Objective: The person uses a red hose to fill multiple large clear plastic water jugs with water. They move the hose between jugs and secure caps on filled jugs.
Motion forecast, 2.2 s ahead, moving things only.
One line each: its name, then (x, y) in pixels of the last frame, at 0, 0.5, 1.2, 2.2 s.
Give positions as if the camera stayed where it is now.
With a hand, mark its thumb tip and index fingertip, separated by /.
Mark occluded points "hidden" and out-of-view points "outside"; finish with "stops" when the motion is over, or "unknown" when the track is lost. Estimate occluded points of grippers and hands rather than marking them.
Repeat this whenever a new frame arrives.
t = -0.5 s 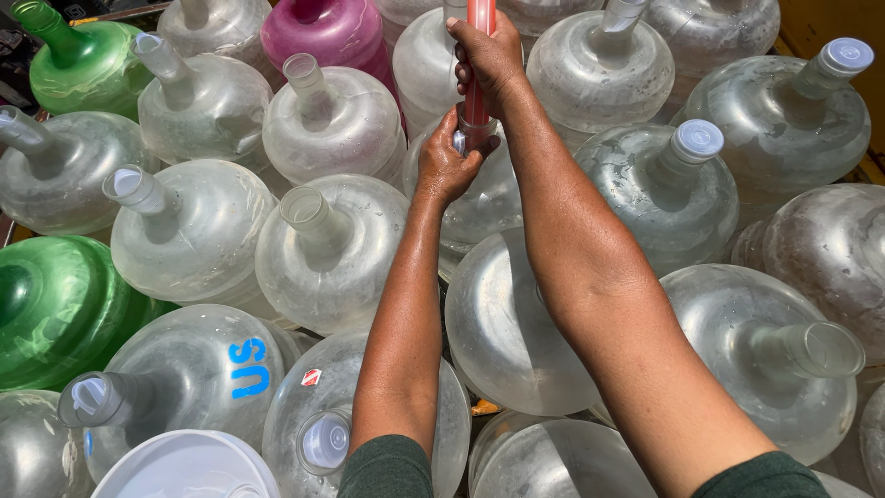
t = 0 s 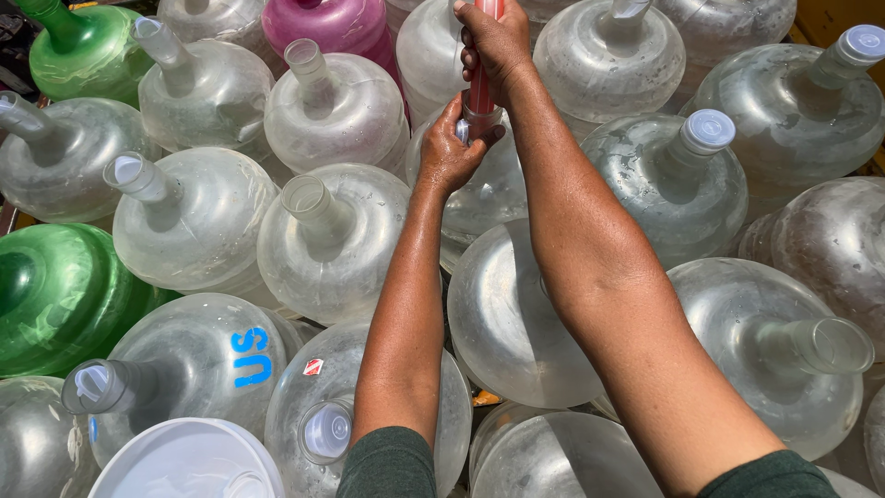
left hand: (504, 133)/(477, 93) (500, 134)/(473, 93) (470, 134)/(457, 114) (477, 137)/(457, 93)

